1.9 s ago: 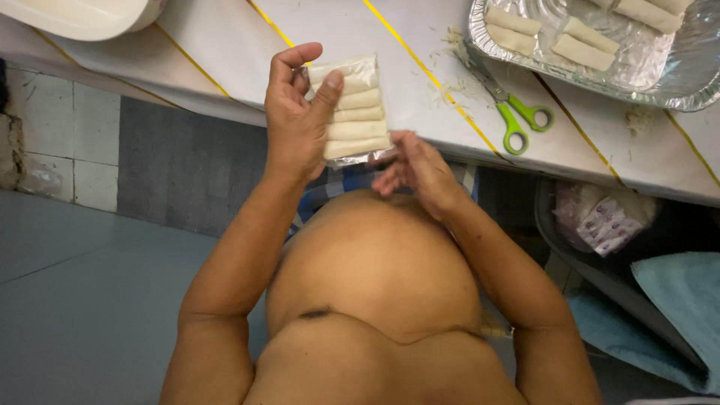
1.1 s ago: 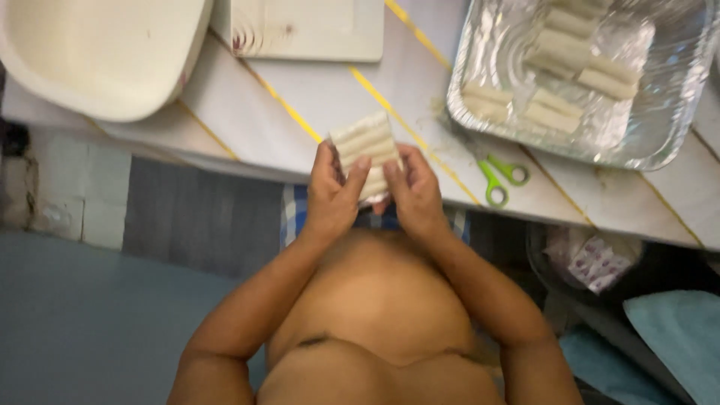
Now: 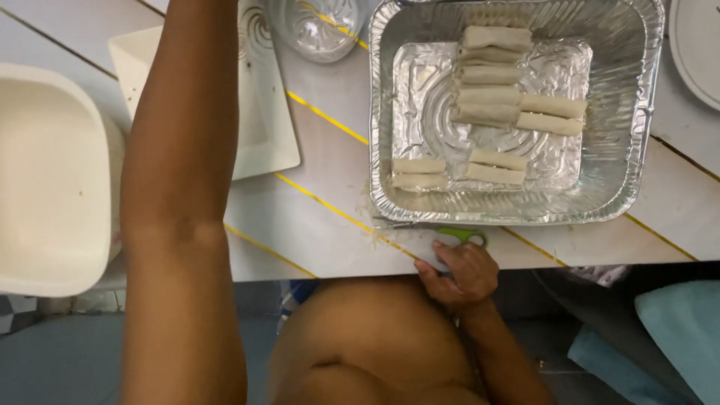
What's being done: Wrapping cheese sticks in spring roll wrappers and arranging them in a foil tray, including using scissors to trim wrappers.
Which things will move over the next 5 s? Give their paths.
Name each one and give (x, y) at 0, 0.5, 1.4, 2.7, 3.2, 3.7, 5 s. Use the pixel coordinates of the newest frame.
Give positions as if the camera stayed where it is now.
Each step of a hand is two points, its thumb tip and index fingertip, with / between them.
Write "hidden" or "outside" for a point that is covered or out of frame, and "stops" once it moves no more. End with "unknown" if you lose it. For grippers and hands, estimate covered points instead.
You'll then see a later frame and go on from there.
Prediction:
left hand: outside/(235, 22) (244, 58)/(236, 80) outside/(287, 19) (457, 145)/(470, 130) (449, 153)/(460, 139) (442, 158)/(465, 152) (441, 157)/(449, 144)
right hand: (416, 264)/(433, 244) (413, 263)/(428, 241) (413, 265)/(425, 244) (555, 273)/(573, 267) (584, 263)/(602, 255) (610, 264)/(629, 253) (561, 123)/(562, 139)

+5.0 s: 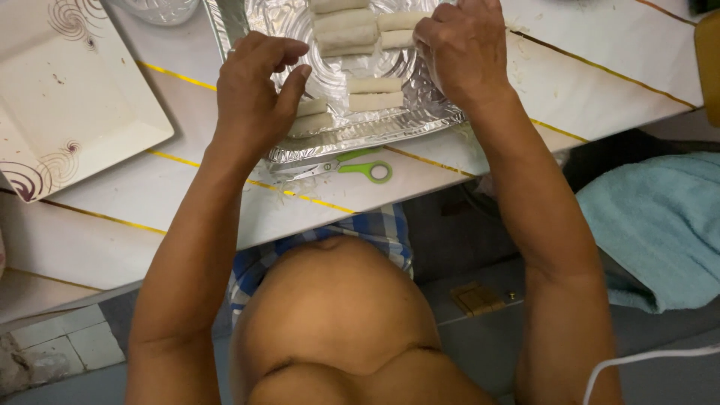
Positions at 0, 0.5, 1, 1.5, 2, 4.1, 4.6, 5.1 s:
wrapped cheese stick: (348, 36) (348, 36) (362, 36) (387, 68) (383, 69) hidden hidden hidden
left hand: (303, 68)/(305, 52) (348, 59)/(336, 37) (341, 48)/(340, 39) (370, 72)/(372, 61) (366, 62)/(367, 70) unknown
right hand: (427, 29)/(430, 42) (450, 26)/(462, 16) (540, 62)/(547, 54) (523, 66)/(532, 57) (519, 67)/(526, 57) (523, 64)/(527, 57) stops

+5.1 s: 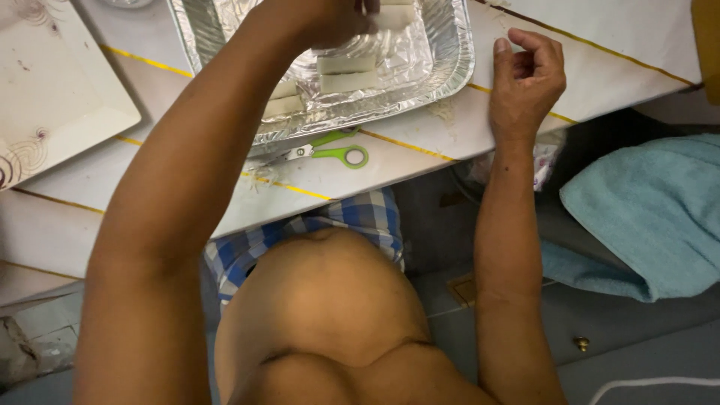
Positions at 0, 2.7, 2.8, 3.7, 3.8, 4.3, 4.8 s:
right hand: (505, 41)/(510, 33) (500, 46)/(504, 40) (500, 45)/(505, 40) (498, 47)/(505, 42) (499, 48)/(505, 41) (504, 47)/(508, 41) (451, 128)/(452, 123)

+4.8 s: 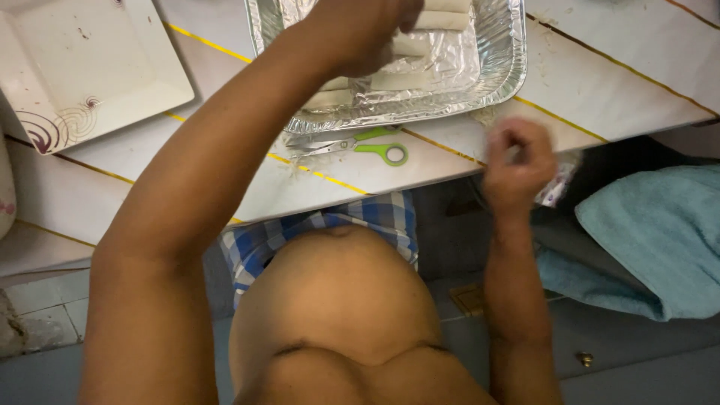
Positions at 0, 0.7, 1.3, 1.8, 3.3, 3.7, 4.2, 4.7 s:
green-handled scissors: (345, 144) (345, 144) (345, 144) (349, 141) (382, 174) (364, 198) (323, 194) (324, 194)
wrapped cheese stick: hidden (341, 116) (318, 149) (274, 155) (243, 167) (247, 168) (247, 179) (247, 179)
left hand: (381, 47)/(401, 31) (318, 138)/(298, 94) (313, 165)/(314, 133) (270, 171)/(269, 142) (235, 177)/(232, 155) (244, 178)/(240, 156) (244, 187)/(240, 166) (242, 187)/(239, 167)
right hand: (500, 129)/(502, 124) (352, 142)/(356, 120) (341, 169)/(346, 145) (376, 159)/(377, 141) (375, 227)/(369, 187) (358, 249)/(355, 212) (312, 247)/(307, 210) (312, 249)/(304, 210)

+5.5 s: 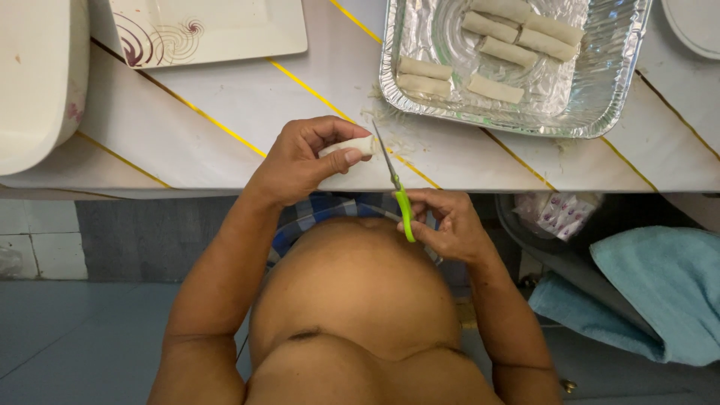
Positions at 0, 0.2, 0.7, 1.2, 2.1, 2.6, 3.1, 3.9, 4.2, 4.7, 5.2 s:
green-handled scissors: (396, 181) (402, 180) (394, 183) (392, 183) (414, 167) stops
wrapped cheese stick: (348, 147) (345, 144) (347, 148) (350, 154) (331, 111) (492, 80) stops
left hand: (362, 155)/(368, 137) (359, 155)/(365, 129) (363, 158)/(366, 140) (369, 161)/(373, 146) (352, 120)/(360, 103) (509, 97)/(515, 73) (520, 84)/(527, 75) (511, 73)/(522, 75) (519, 47)/(527, 54) (482, 56)/(508, 58) (514, 42)/(520, 54)
right hand: (401, 228)/(396, 199) (402, 233)/(399, 199) (396, 237)/(394, 199) (394, 233)/(390, 199) (435, 207)/(443, 171) (452, 192)/(455, 150) (462, 185)/(455, 162) (456, 189)/(448, 173) (458, 188)/(450, 173) stops

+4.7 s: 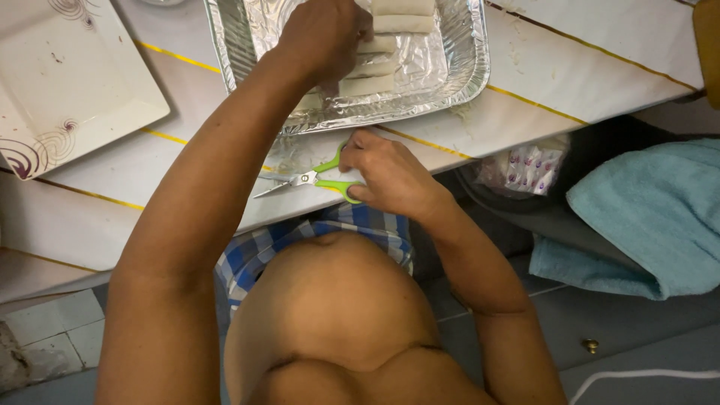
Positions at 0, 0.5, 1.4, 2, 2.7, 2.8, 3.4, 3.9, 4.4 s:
green-handled scissors: (306, 178) (307, 179) (305, 176) (306, 178) (303, 164) stops
left hand: (330, 56)/(358, 49) (352, 34)/(369, 41) (351, 58)/(365, 54) (351, 48)/(366, 54) (334, 45)/(351, 45) (332, 44)/(350, 48) (332, 48)/(349, 51) (335, 50)/(350, 49) (336, 42)/(352, 44)
right hand: (356, 188)/(343, 171) (359, 189)/(346, 174) (358, 188)/(347, 176) (359, 190)/(347, 175) (351, 181)/(345, 173) (350, 181)/(344, 172) (345, 178)/(344, 176) (423, 70)/(414, 55) (404, 49)/(388, 37)

